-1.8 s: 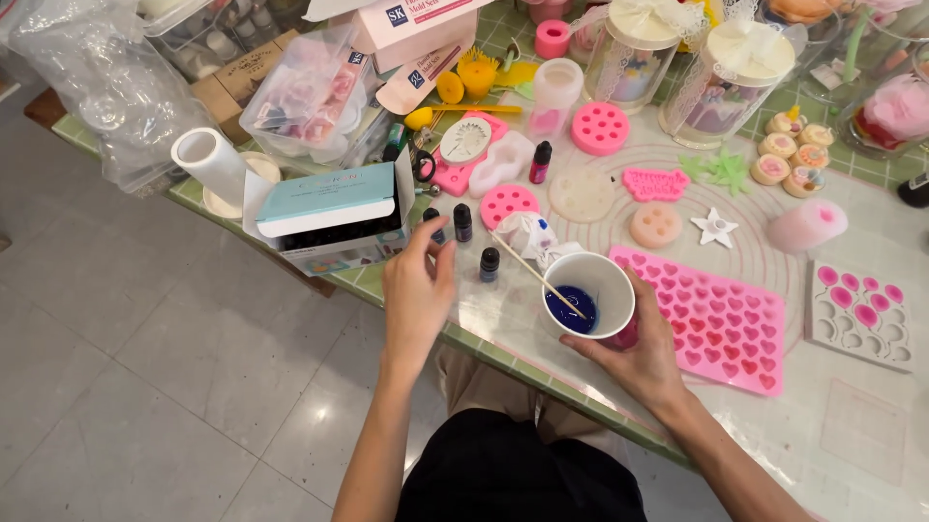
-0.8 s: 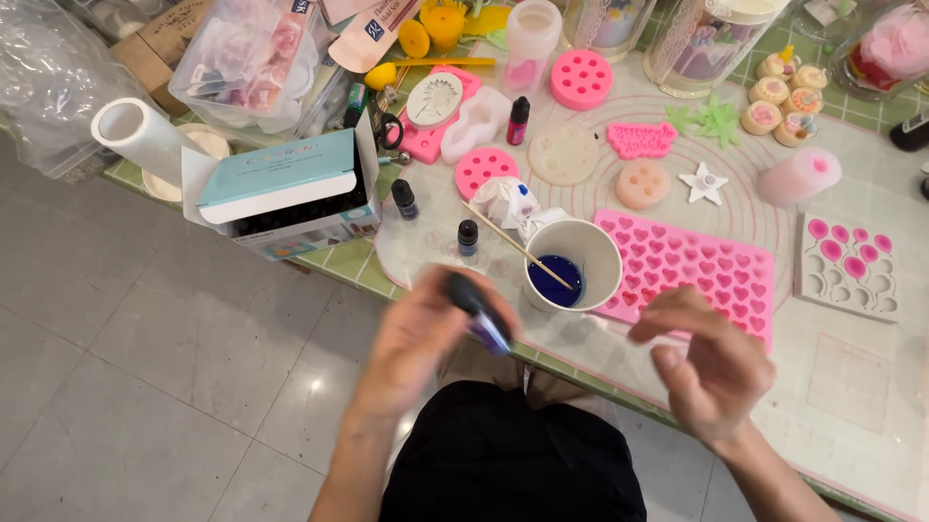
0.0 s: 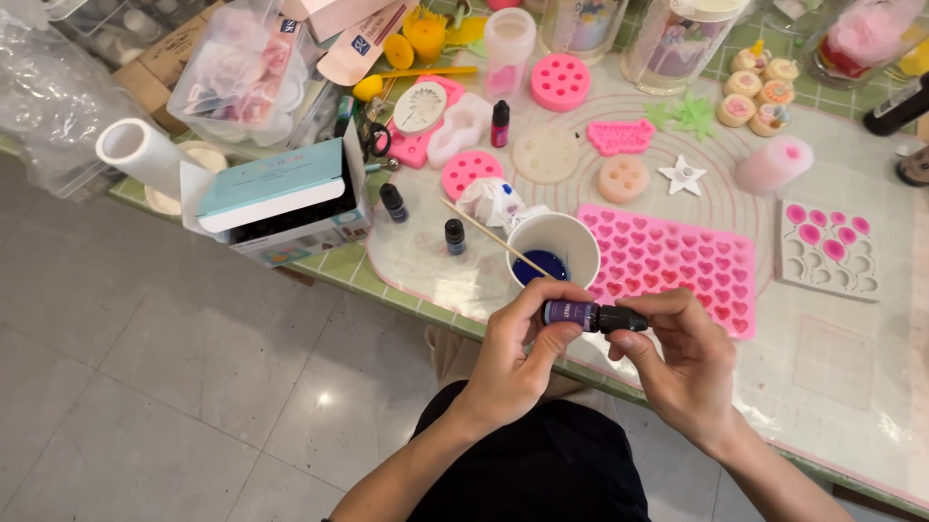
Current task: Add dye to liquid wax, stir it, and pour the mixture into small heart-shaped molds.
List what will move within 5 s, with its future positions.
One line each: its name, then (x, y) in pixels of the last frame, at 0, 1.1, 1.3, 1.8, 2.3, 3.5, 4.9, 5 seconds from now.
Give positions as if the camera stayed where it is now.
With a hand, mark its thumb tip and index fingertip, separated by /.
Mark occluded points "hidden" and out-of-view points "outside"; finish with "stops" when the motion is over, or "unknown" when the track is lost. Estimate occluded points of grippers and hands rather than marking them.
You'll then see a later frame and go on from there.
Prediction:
white paper cup: (553, 254) (553, 254) (553, 254) (553, 254) (553, 254) (807, 287) (894, 307) (888, 305)
wooden stirring stick: (498, 241) (498, 241) (498, 241) (498, 241) (498, 241) (736, 200) (779, 220) (770, 215)
small dye bottle with black cap and purple label: (592, 316) (467, 381) (471, 372) (481, 347) (432, 238) (449, 264) stops
left hand: (580, 325)/(584, 305) (468, 400)/(477, 375) (457, 388)/(479, 367) (496, 360)/(500, 327) (448, 251)/(431, 231) (773, 224)/(772, 214) (765, 171)/(773, 206) (755, 165)/(765, 201)
right hand: (620, 335)/(628, 309) (508, 395)/(489, 357) (511, 397)/(494, 374) (546, 415)/(591, 373) (546, 333)/(620, 205) (765, 307)/(805, 248) (869, 331)/(874, 278) (865, 332)/(870, 277)

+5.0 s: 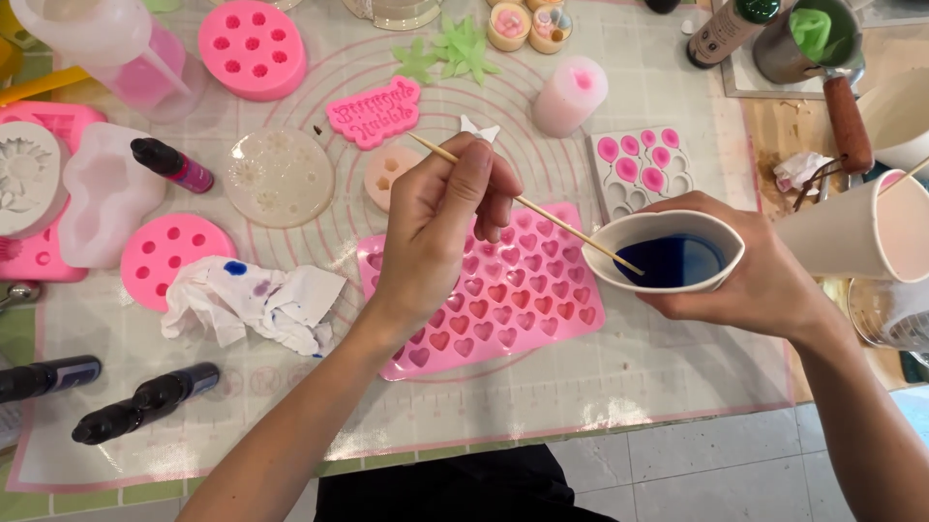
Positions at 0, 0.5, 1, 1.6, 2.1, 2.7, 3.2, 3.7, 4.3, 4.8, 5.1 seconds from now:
white paper cup: (663, 252) (644, 252) (634, 245) (622, 241) (630, 239) (647, 247) (642, 245) (638, 244) (638, 243) (641, 243) (646, 248)
wooden stirring stick: (525, 203) (513, 212) (444, 171) (431, 169) stops
left hand: (482, 154)/(511, 197) (494, 175)/(513, 220) (333, 109)/(388, 162) (317, 108)/(374, 162) (310, 105)/(367, 160) (306, 103)/(361, 156) (306, 102)/(361, 153) stops
right hand: (648, 295)/(643, 224) (637, 297)/(633, 222) (631, 290)/(623, 217) (622, 286)/(616, 216) (627, 288)/(620, 217) (647, 293)/(639, 223) (641, 292)/(634, 224) (640, 290)/(633, 224) (638, 289)/(633, 222) (639, 288)/(635, 224) (640, 292)/(637, 231)

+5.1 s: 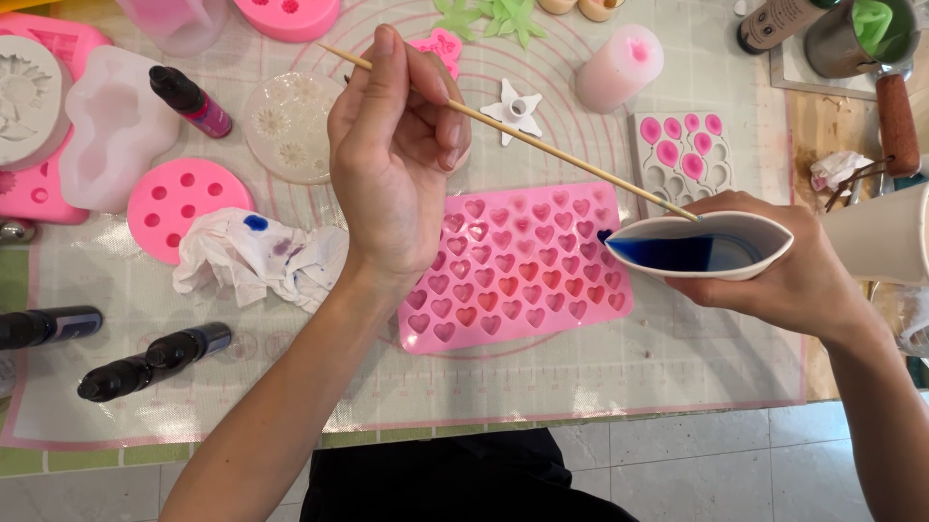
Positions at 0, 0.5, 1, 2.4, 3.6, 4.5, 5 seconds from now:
white paper cup: (698, 245) (682, 253) (674, 255) (703, 253) (697, 262) (700, 266) (681, 278)
right hand: (678, 289)/(681, 226) (669, 296)/(665, 235) (664, 297)/(657, 232) (681, 294)/(683, 238) (683, 304)/(680, 243) (679, 306)/(677, 245) (671, 318)/(658, 260)

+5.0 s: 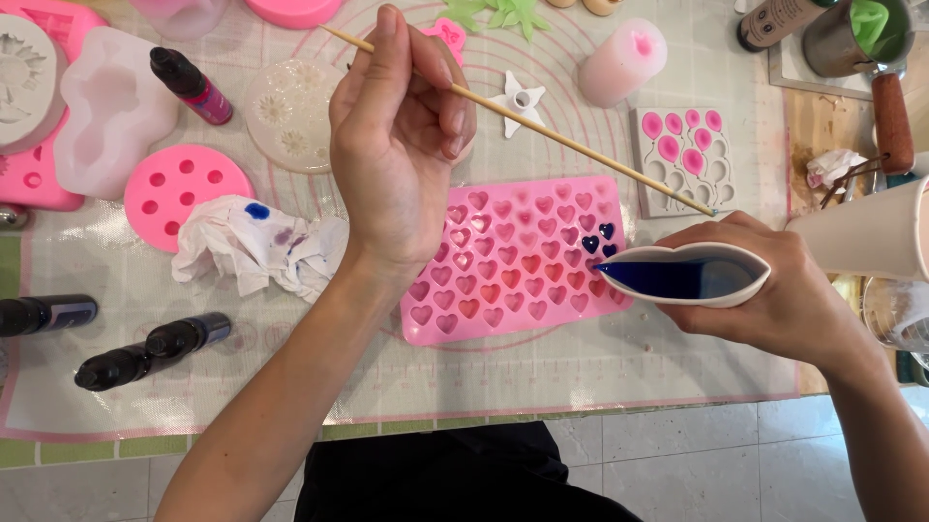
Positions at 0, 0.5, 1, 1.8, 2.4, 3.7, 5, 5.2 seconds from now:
white paper cup: (684, 274) (684, 274) (684, 274) (733, 278) (791, 223) (757, 190) (775, 201) (771, 211)
right hand: (674, 314)/(661, 256) (669, 314)/(662, 260) (670, 313)/(662, 259) (709, 312)/(708, 254) (751, 244)/(777, 197) (725, 208)/(738, 165) (742, 222)/(755, 174) (737, 232)/(755, 183)

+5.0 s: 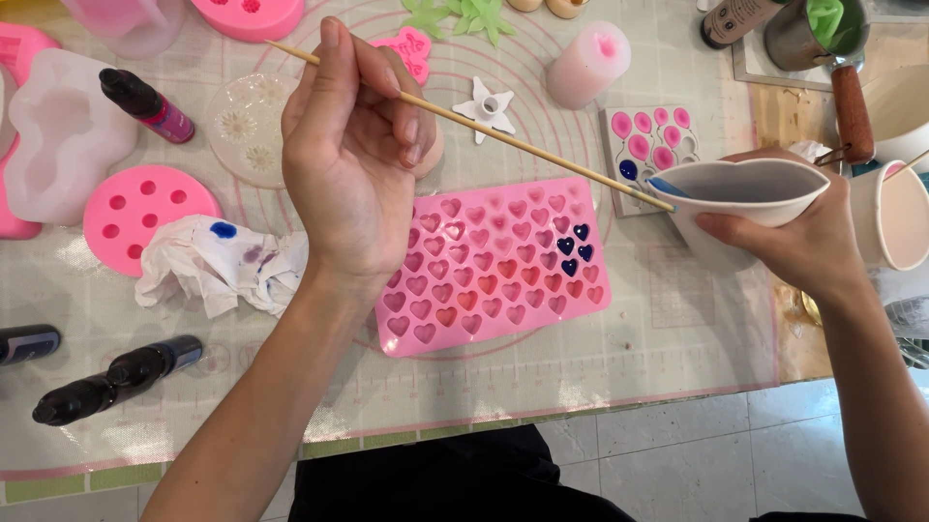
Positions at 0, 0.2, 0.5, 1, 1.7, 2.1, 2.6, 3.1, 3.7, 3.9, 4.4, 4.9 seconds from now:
white paper cup: (736, 200) (732, 209) (721, 211) (723, 210) (724, 209) (734, 208) (746, 201) (738, 198) (758, 207) (758, 215) (746, 214) (754, 214)
right hand: (706, 221)/(716, 174) (702, 231)/(716, 182) (693, 238)/(708, 184) (695, 233)/(708, 183) (695, 234)/(709, 183) (703, 231)/(719, 182) (713, 216)/(731, 171) (707, 215)/(718, 175) (724, 218)/(744, 177) (725, 230)/(743, 190) stops

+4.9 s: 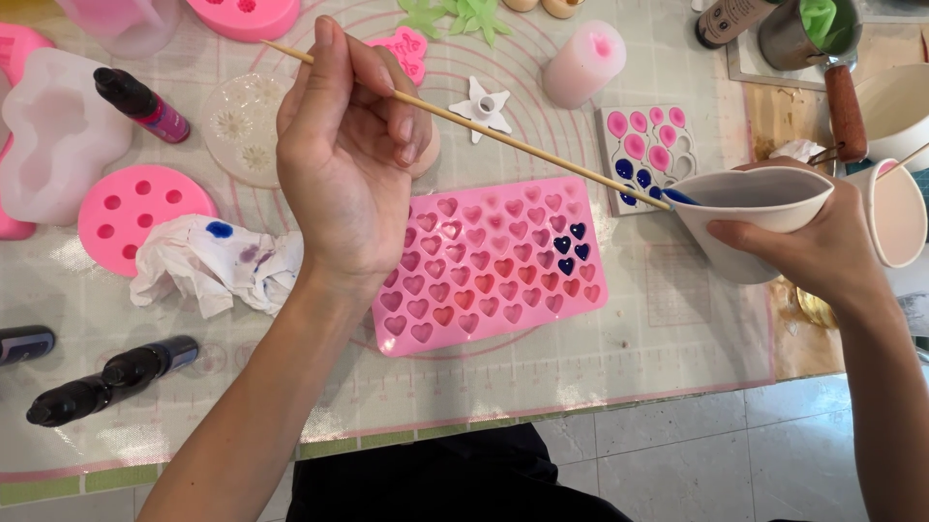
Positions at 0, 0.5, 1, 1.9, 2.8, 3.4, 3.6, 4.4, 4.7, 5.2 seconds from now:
white paper cup: (749, 215) (779, 189) (765, 184) (765, 182) (766, 180) (774, 194) (768, 202) (766, 202) (770, 203) (776, 217)
right hand: (715, 232)/(733, 190) (748, 187)/(763, 164) (737, 175)/(754, 153) (734, 175)/(755, 153) (736, 172)/(758, 152) (746, 190)/(760, 165) (738, 195)/(755, 172) (735, 196)/(755, 173) (740, 197)/(760, 172) (747, 225)/(773, 184)

